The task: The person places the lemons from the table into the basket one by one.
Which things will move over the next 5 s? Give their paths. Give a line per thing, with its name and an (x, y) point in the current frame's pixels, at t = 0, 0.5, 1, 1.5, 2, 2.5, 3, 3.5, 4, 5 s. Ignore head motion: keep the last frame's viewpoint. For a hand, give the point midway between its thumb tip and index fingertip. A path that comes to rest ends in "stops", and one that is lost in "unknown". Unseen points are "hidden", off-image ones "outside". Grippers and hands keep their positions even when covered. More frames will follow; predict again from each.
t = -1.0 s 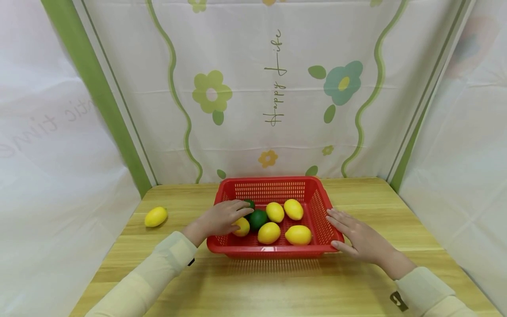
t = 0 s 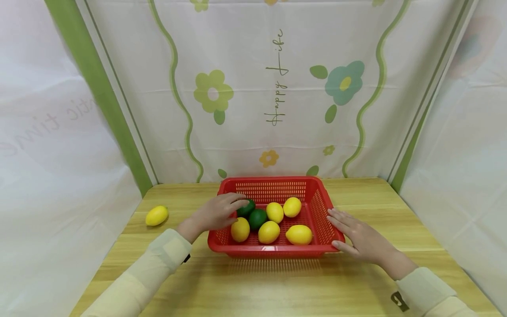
left hand: (243, 214) (234, 206) (217, 197) (200, 197) (180, 198) (167, 202) (163, 206) (163, 211) (160, 214) (159, 216)

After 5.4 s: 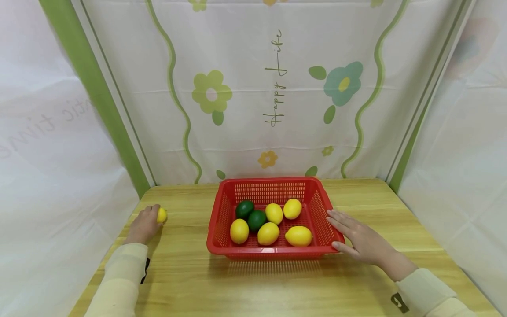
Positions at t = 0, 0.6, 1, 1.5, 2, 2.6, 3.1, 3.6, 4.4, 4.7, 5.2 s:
yellow lemon: (158, 216) (157, 212) (156, 206) (156, 201) (156, 198) (159, 197) (165, 194) (175, 191) (192, 186) (200, 186) (215, 188)
left hand: (157, 218) (157, 213) (153, 207) (152, 201) (151, 198) (155, 198) (162, 196) (173, 192) (190, 188) (199, 188) (214, 191)

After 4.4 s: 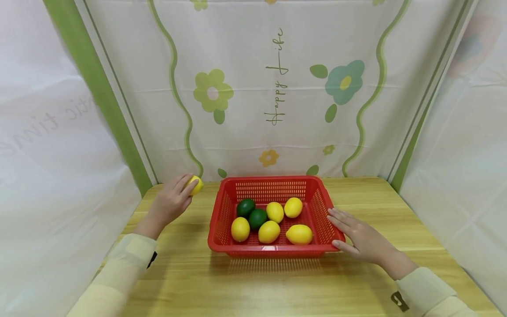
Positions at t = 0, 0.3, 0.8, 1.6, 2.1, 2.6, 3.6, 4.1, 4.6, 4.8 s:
yellow lemon: (193, 185) (201, 185) (216, 187) (234, 192) (243, 197) (245, 200) (244, 207) (244, 211) (239, 218) (239, 218)
left hand: (191, 187) (200, 187) (216, 189) (235, 195) (244, 200) (246, 204) unknown

